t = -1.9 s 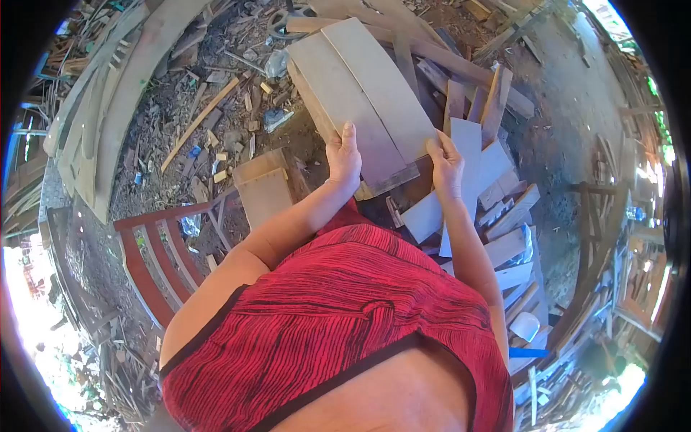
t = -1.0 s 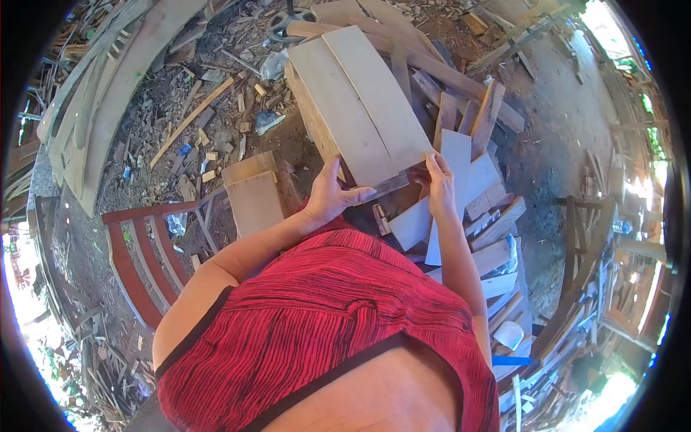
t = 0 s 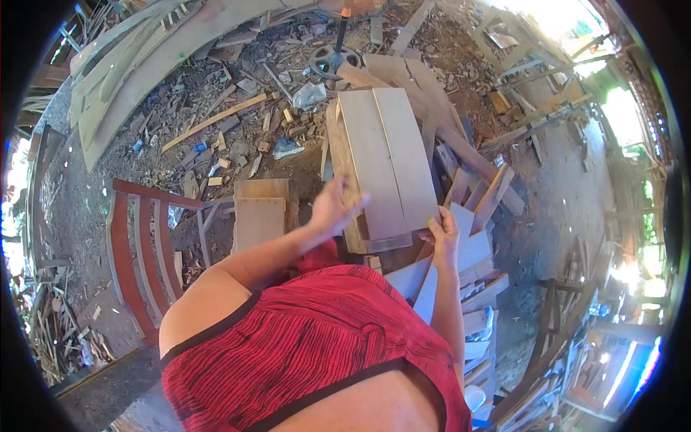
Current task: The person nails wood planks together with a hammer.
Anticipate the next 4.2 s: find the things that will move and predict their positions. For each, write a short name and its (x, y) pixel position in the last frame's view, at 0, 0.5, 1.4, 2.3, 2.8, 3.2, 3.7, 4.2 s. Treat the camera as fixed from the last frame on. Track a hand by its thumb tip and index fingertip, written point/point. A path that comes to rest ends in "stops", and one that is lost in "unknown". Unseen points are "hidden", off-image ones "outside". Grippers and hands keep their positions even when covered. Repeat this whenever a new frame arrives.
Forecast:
thin pale wood plank: (370, 162) (374, 168) (373, 171) (369, 165) (371, 165) (360, 173) (359, 175) (346, 171)
thin pale wood plank: (406, 157) (409, 157) (407, 160) (407, 161) (408, 159) (407, 163) (406, 161) (420, 166)
left hand: (365, 198)/(351, 177) (382, 97)/(373, 91) (384, 94)/(375, 91) (380, 90)/(374, 93) (382, 91)/(378, 91) (381, 92)/(375, 92) (381, 93)/(374, 92) (375, 81)/(366, 81)
right hand: (432, 219)/(433, 207) (419, 223)/(440, 210) (421, 224)/(439, 211) (400, 237)/(441, 213) (404, 237)/(441, 212) (436, 226)/(448, 218) (441, 222)/(441, 217) (451, 221)/(449, 220)

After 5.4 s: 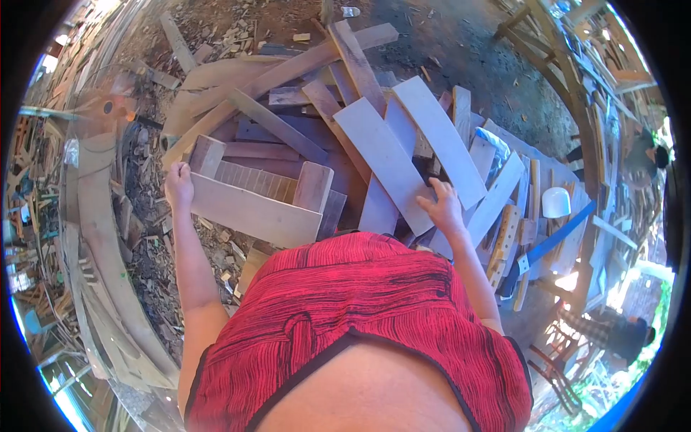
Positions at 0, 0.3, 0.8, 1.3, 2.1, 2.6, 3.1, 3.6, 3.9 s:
thin pale wood plank: (384, 164) (384, 162) (243, 167) (244, 175) (258, 170) (255, 171) stops
left hand: (185, 165)/(184, 164) (183, 162)/(184, 165) (171, 160)/(185, 162) (185, 162)/(184, 156) (187, 161)/(184, 155) (185, 162)/(183, 155) (183, 163)/(183, 157) (164, 179)/(171, 174) (177, 182)/(183, 179)
right hand: (421, 198)/(432, 184) (425, 188)/(426, 190) (299, 164)/(289, 151) (294, 168)/(283, 154) (319, 223)/(316, 162) (314, 231)/(313, 163) (307, 219)/(312, 162) unknown

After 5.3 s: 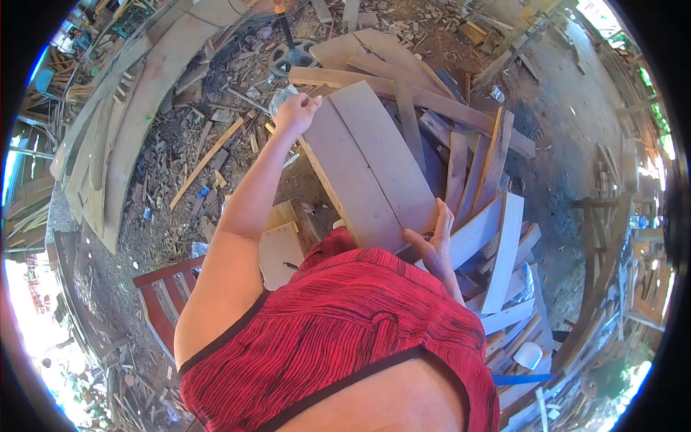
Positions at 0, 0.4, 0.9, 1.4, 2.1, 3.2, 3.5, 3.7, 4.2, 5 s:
left hand: (320, 98)/(309, 105) (343, 97)/(327, 103) (343, 98)/(328, 100) (344, 96)/(328, 100) (342, 96)/(325, 104) (341, 97)/(332, 91) (295, 120)/(299, 92) (305, 143)/(301, 97) stops
right hand: (405, 231)/(440, 200) (405, 233)/(442, 199) (412, 242)/(445, 205) (414, 230)/(441, 204) (412, 230)/(434, 205) (392, 246)/(431, 197) stops

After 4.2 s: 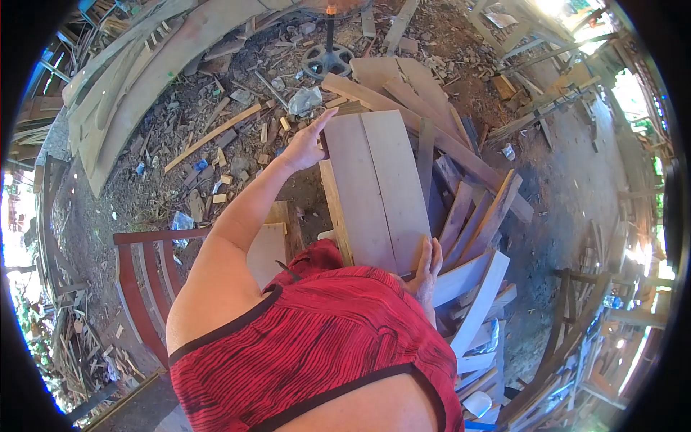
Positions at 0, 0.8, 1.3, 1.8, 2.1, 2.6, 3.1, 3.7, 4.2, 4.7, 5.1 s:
thin pale wood plank: (358, 192) (358, 192) (359, 202) (361, 213) stops
left hand: (332, 152)/(335, 109) (328, 152)/(334, 113) (381, 151)/(382, 107) (404, 156)/(398, 115) (403, 159)/(400, 119) (403, 158)/(399, 117) (399, 153)/(393, 105) (403, 157)/(384, 106) (403, 158)/(397, 111) stops

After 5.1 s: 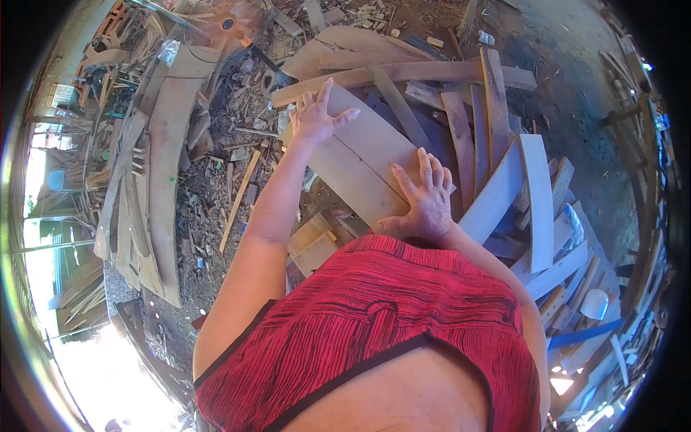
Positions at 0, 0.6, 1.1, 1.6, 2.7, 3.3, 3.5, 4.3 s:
left hand: (358, 116)/(329, 82) (357, 115)/(328, 82) (357, 116)/(327, 82) (355, 114)/(335, 80) (388, 137)/(380, 106) (310, 107)/(304, 102) stops
right hand: (384, 224)/(397, 166) (411, 235)/(401, 184) (408, 237)/(395, 191) (404, 237)/(391, 195) (429, 225)/(465, 181) (425, 211)/(454, 178) (423, 209)/(452, 177) (424, 208)/(446, 177)

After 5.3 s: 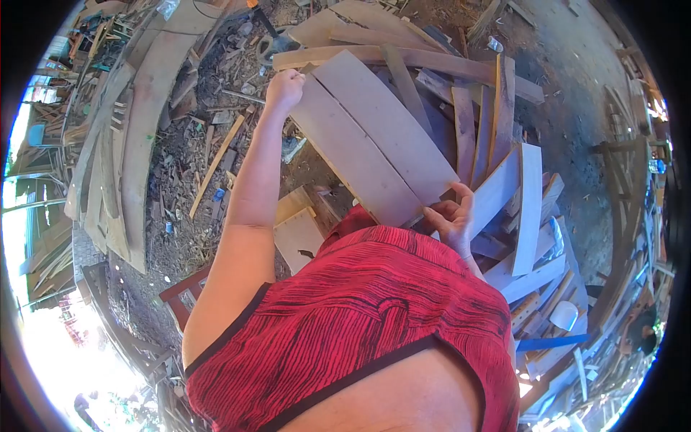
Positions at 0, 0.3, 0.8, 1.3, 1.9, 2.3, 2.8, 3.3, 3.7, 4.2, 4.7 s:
thin pale wood plank: (351, 153) (348, 151) (346, 153) (339, 152) (340, 155) (341, 155) (392, 165) (289, 145) (340, 164) (350, 158) (349, 153)
left hand: (303, 75)/(300, 79) (295, 72)/(294, 76) (283, 70)/(288, 74) (272, 65)/(279, 66) (276, 93)/(266, 84) (277, 90)/(270, 78) (282, 110)/(292, 103) (256, 110)/(265, 95) (297, 128)/(300, 121) (310, 122)/(314, 119) (286, 92)/(277, 96)
right hand: (427, 209)/(451, 184) (429, 214)/(443, 205) (420, 221)/(417, 209) (410, 234)/(408, 214) (393, 244)/(389, 234) (391, 239)/(392, 229) (503, 159)/(496, 140) (435, 153)/(453, 114) (417, 226)/(428, 202) (437, 190)/(458, 164) (431, 188)/(448, 159)

